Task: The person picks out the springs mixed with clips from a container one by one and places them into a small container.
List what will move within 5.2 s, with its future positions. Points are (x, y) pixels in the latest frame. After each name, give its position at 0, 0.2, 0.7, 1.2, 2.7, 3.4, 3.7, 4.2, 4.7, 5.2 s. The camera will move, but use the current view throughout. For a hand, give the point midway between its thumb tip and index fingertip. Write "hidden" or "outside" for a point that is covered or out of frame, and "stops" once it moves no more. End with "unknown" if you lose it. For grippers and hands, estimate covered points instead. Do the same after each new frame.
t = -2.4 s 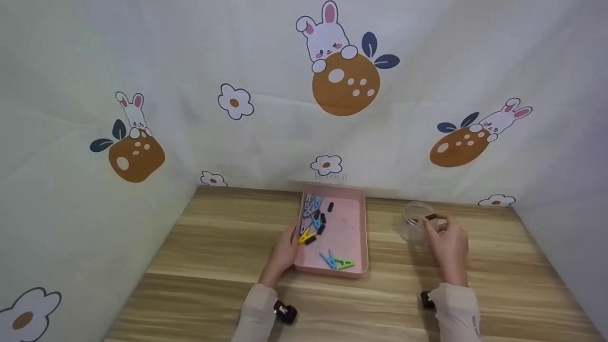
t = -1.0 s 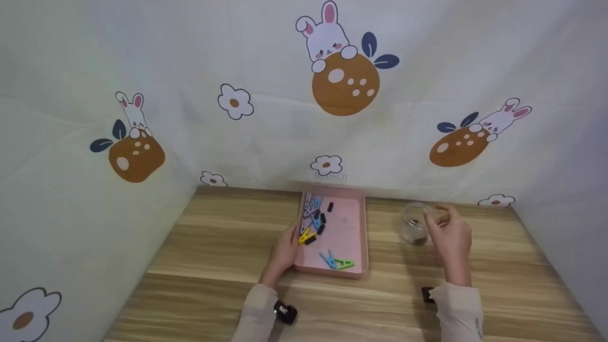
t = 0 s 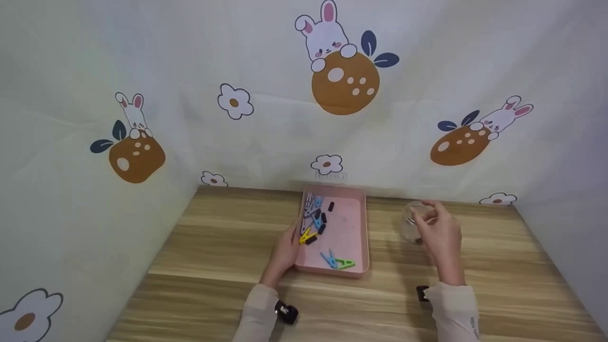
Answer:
right hand: (412, 208) (407, 208) (392, 207) (376, 209) (337, 221) (327, 231) (324, 234) (319, 239) (314, 242) (311, 246)

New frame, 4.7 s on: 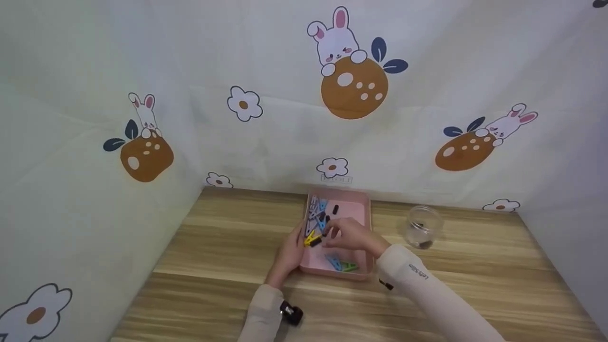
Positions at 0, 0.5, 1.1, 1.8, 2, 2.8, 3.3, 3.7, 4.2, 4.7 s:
small black spring: (315, 242) (315, 242) (315, 242) (316, 242) (316, 242) (319, 238) (320, 235) (324, 231) (330, 226) (335, 225)
right hand: (319, 244) (316, 248) (313, 248) (313, 248) (312, 248) (316, 244) (318, 241) (322, 238) (326, 231) (332, 231)

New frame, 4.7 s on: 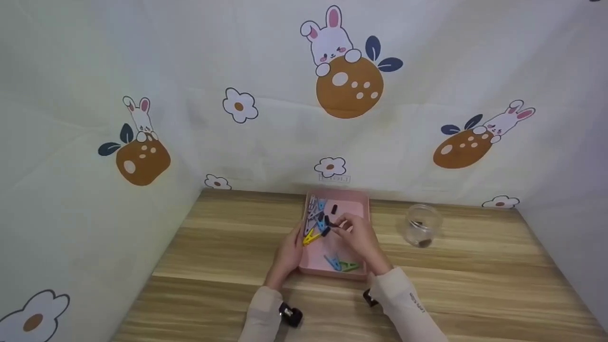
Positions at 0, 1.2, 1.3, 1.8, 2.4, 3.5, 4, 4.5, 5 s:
small black spring: (333, 225) (349, 222) (350, 222) (355, 224) (362, 221) (403, 211) (414, 210) (419, 210) (424, 210)
right hand: (330, 231) (346, 227) (347, 228) (352, 230) (359, 227) (398, 216) (410, 214) (416, 215) (421, 215)

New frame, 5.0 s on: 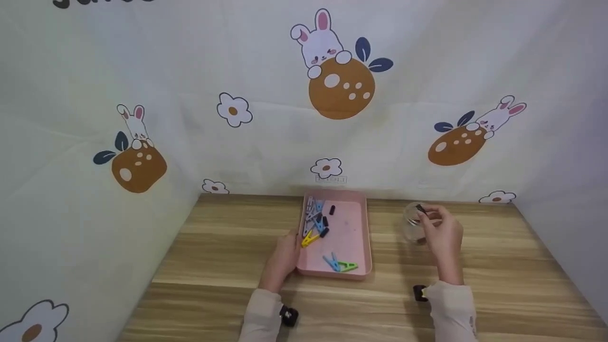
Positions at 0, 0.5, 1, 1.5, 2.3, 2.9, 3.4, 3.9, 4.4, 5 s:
small black spring: (421, 208) (425, 209) (429, 209) (431, 211) (429, 213) (428, 214) (426, 215) (409, 237) stops

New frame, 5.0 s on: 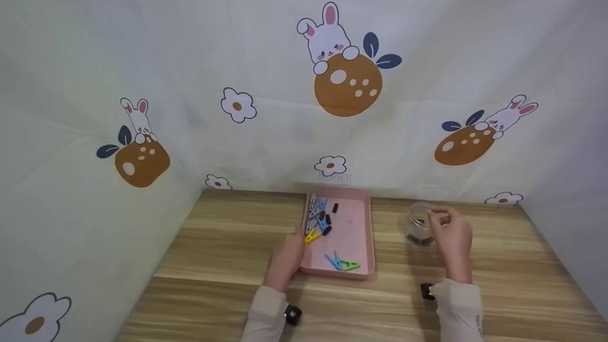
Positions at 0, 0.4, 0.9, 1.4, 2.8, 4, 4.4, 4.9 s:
right hand: (428, 213) (420, 212) (406, 212) (401, 211) (380, 215) (358, 222) (353, 225) (347, 229)

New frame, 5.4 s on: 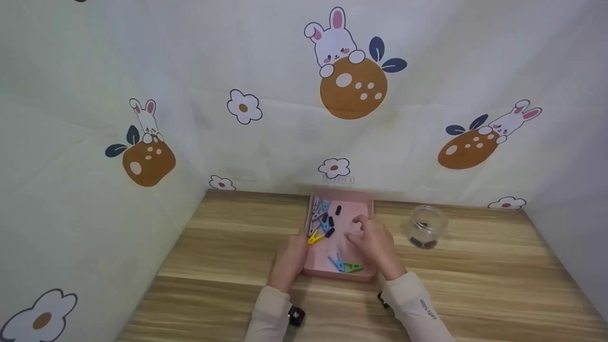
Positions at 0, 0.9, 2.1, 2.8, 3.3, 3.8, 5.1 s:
right hand: (346, 231) (338, 232) (330, 237) (327, 241) (326, 242) (326, 244) (326, 237)

